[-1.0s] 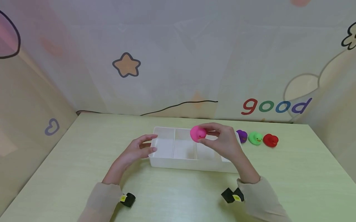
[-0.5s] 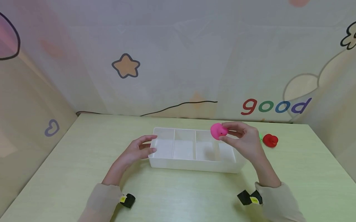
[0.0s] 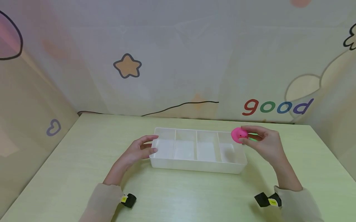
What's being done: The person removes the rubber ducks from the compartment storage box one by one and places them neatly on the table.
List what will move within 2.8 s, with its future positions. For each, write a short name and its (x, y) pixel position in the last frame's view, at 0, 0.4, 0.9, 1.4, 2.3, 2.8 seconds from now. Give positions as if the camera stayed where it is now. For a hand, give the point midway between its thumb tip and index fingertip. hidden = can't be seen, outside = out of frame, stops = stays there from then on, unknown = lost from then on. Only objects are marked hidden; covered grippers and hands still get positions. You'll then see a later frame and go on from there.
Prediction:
pink rubber duck: (239, 135) (257, 135) (277, 137) (289, 137) (289, 142) (288, 144)
right hand: (240, 132) (257, 130) (274, 132) (284, 131) (285, 136) (284, 138)

